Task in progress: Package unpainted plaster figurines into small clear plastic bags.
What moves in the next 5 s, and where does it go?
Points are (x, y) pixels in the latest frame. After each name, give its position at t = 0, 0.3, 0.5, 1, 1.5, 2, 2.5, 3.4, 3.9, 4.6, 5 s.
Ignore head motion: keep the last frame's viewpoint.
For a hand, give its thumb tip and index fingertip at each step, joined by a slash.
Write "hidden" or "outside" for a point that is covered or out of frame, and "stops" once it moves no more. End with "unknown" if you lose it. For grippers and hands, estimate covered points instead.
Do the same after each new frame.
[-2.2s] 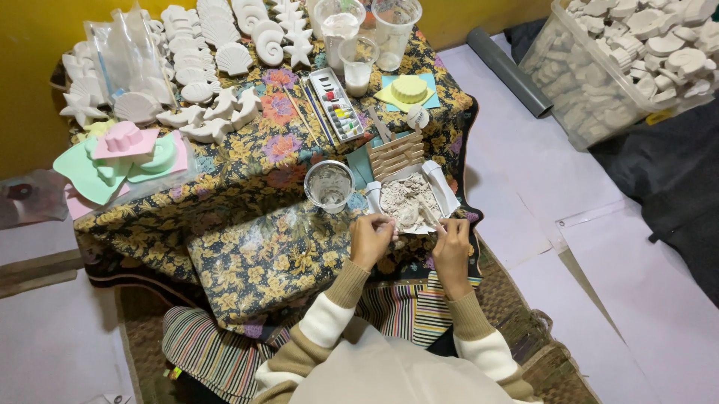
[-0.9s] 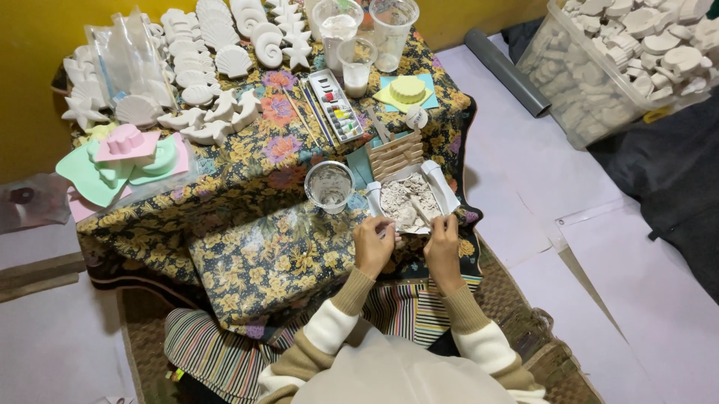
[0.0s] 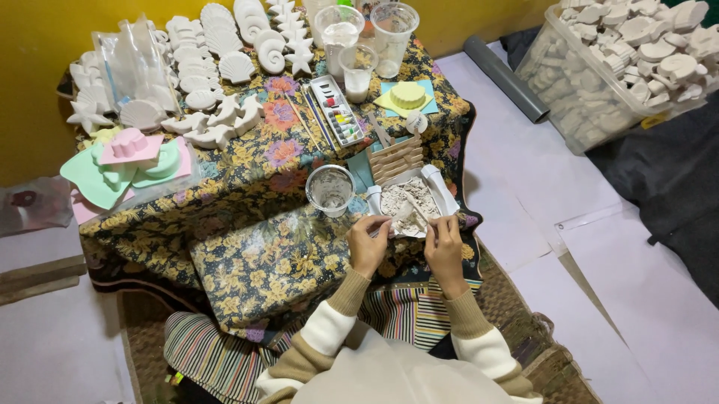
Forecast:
clear plastic cup with plaster residue: (330, 190) (330, 190) (330, 190) (330, 190) (330, 190) (329, 192) (343, 223) (344, 229) (351, 236) stops
small clear plastic spoon: (398, 217) (398, 219) (399, 218) (392, 203) (404, 219) (432, 207) (379, 222) (353, 238) (349, 241) (341, 235) (337, 234)
flat wooden stirring stick: (419, 211) (419, 210) (432, 215) (405, 221) (406, 229) (352, 232) stops
left hand: (390, 223)/(391, 219) (391, 226)/(394, 221) (391, 226)/(393, 221) (401, 222)/(396, 218) (403, 220)/(404, 223) (349, 214)/(303, 189) (345, 207)/(327, 195) (340, 210)/(327, 200) (351, 218)/(340, 207) stops
right hand: (429, 226)/(428, 227) (431, 224)/(430, 223) (439, 225)/(438, 220) (400, 231)/(405, 229) (436, 244)/(439, 243) (445, 238)/(446, 236) (422, 238)/(422, 238) (382, 244)/(383, 248) (367, 257)/(367, 264) (354, 234)/(355, 238) (344, 225)/(347, 231)

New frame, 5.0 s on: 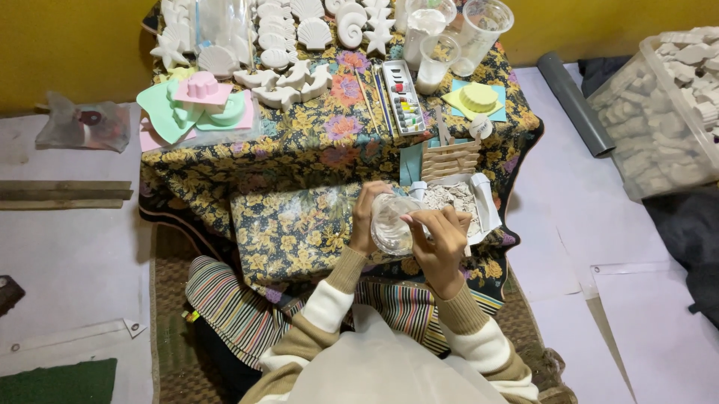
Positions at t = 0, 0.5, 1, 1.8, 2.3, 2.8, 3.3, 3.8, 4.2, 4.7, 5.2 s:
clear plastic cup with plaster residue: (395, 223) (396, 221) (396, 222) (398, 220) (398, 215) (398, 212) (395, 212) (392, 220) (394, 215) (424, 206) (474, 207)
small clear plastic spoon: (394, 221) (399, 219) (397, 219) (399, 217) (403, 214) (398, 218) (391, 219) (393, 226) (399, 224) (445, 231) (488, 234)
left hand: (404, 209)/(391, 194) (401, 205)/(387, 193) (400, 202)/(386, 195) (403, 202)/(388, 194) (400, 200)/(382, 189) (409, 208)/(379, 187) (400, 221)/(375, 185) (401, 202)/(379, 190) (396, 197)/(383, 169) (408, 170)/(409, 164) (492, 213)/(483, 173)
right hand: (403, 213)/(406, 220) (412, 214)/(414, 220) (410, 211)/(414, 219) (412, 209)/(415, 215) (418, 209)/(421, 214) (409, 224)/(409, 227) (400, 229)/(398, 229) (408, 229)/(404, 230) (412, 229)/(410, 228) (455, 234)/(454, 234) (507, 243)/(509, 242)

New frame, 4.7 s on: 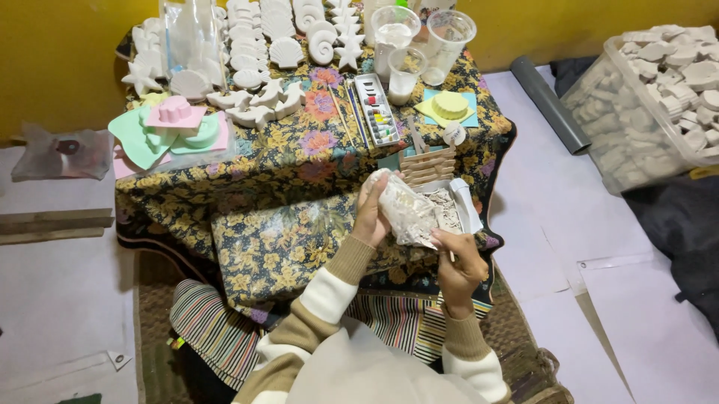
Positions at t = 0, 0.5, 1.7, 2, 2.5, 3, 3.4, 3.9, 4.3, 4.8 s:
clear plastic cup with plaster residue: (404, 210) (449, 207) (315, 220) (269, 231) (239, 216) (228, 195) stops
small clear plastic spoon: (422, 232) (468, 233) hidden hidden hidden hidden hidden hidden hidden hidden
stack of pink and green silicone molds: (170, 131) (170, 131) (170, 131) (170, 131) (170, 131) (170, 131) (170, 131) (170, 131) (170, 131) (180, 119)
left hand: (386, 175)/(388, 170) (468, 212)/(456, 174) (291, 218)/(321, 215) (255, 234)/(278, 221) (245, 227)/(271, 230) (252, 238)/(257, 227) (309, 243)/(311, 221) (195, 152)/(188, 148) (189, 157)/(177, 152) (178, 145)/(170, 144)
right hand: (433, 235)/(431, 234) (486, 241)/(488, 240) (333, 235)/(325, 232) (282, 247)/(271, 241) (251, 215)/(247, 206) (289, 212)/(288, 197) (311, 246)/(307, 211) (264, 151)/(261, 149) (239, 156)/(240, 145) (240, 131)/(242, 131)

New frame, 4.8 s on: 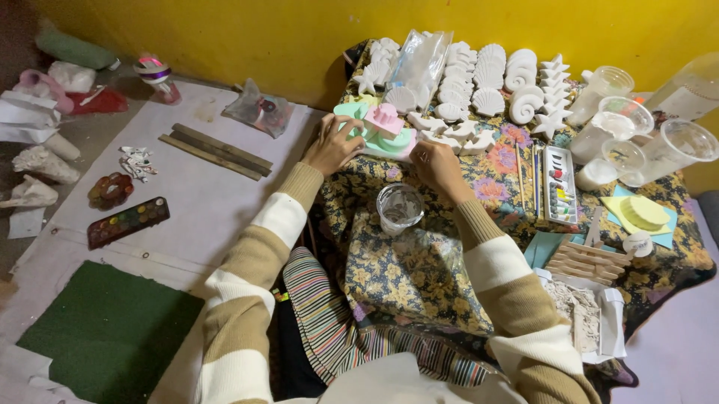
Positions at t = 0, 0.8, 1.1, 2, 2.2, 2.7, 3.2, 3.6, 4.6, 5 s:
small clear plastic bag: hidden hidden hidden (400, 165) (405, 163) (403, 167) (431, 178) (488, 235) (478, 267) (488, 281)
left hand: (359, 148)/(356, 146) (358, 144)/(349, 149) (355, 134)/(351, 143) (391, 162)/(387, 162) (400, 167)/(395, 167) (390, 167)/(387, 166) (380, 164)/(384, 166) (394, 189)/(449, 198) (505, 273)/(497, 259) (452, 273)/(447, 258)
right hand: (409, 156)/(411, 157) (403, 169)/(405, 162) (406, 158)/(409, 149) (406, 167)/(413, 169) (409, 167)/(411, 175) (407, 172)/(411, 176) (462, 162)/(461, 167) (530, 204)/(523, 198) (499, 297)/(499, 290) (547, 302)/(545, 295)

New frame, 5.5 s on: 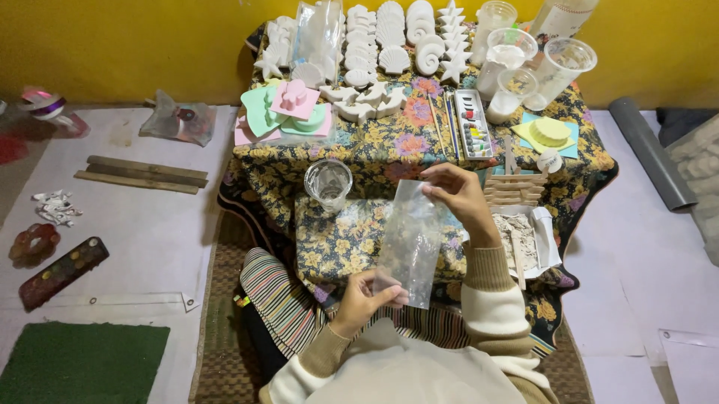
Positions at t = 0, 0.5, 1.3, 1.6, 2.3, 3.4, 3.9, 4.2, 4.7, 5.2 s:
small clear plastic bag: (411, 244) (403, 246) (410, 244) (412, 234) (398, 234) (408, 244) (408, 251) (412, 238) (408, 234) (399, 234)
thin wooden paintbrush: (436, 125) (436, 125) (436, 125) (436, 125) (429, 118) (460, 169) (425, 176) (429, 178) (428, 202) (416, 219)
left hand: (401, 290)/(402, 287) (397, 253)/(390, 234) (405, 227)/(406, 219) (406, 213)/(410, 214) (391, 217)/(393, 214) (404, 223)/(408, 219) (401, 217)/(407, 217) (410, 222)/(403, 219) (400, 214)/(385, 215) (395, 212)/(374, 216)
right hand: (421, 192)/(421, 176) (399, 219)/(402, 206) (421, 219)/(433, 200) (437, 183)/(446, 178) (434, 127)/(436, 124) (437, 186)/(439, 178) (407, 203)/(408, 190) (427, 172)/(415, 182) (439, 173)/(423, 194) (430, 197)/(424, 203)

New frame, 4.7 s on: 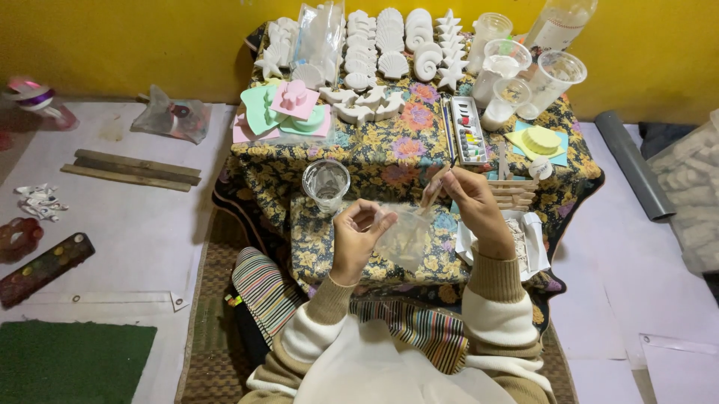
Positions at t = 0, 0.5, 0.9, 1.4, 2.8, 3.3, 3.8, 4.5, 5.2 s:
small clear plastic bag: (404, 236) (397, 235) (398, 238) (394, 246) (405, 241) (401, 239) (405, 242) (406, 247) (403, 250)
thin wooden paintbrush: (427, 203) (415, 220) (412, 233) (408, 247) (428, 245) (421, 244) (425, 247) (426, 260) (424, 264)
left hand: (397, 216)/(383, 216) (393, 213)/(371, 217) (405, 220)/(379, 219) (399, 222)/(372, 221) outside/(223, 391) unknown
right hand: (437, 175)/(422, 196) (428, 199)/(422, 205) (420, 206)/(421, 212) (414, 233)/(413, 203) (429, 228)/(447, 220) (425, 226)/(444, 221) (427, 227)/(447, 221) (422, 224)/(443, 217) (462, 175)/(465, 161)

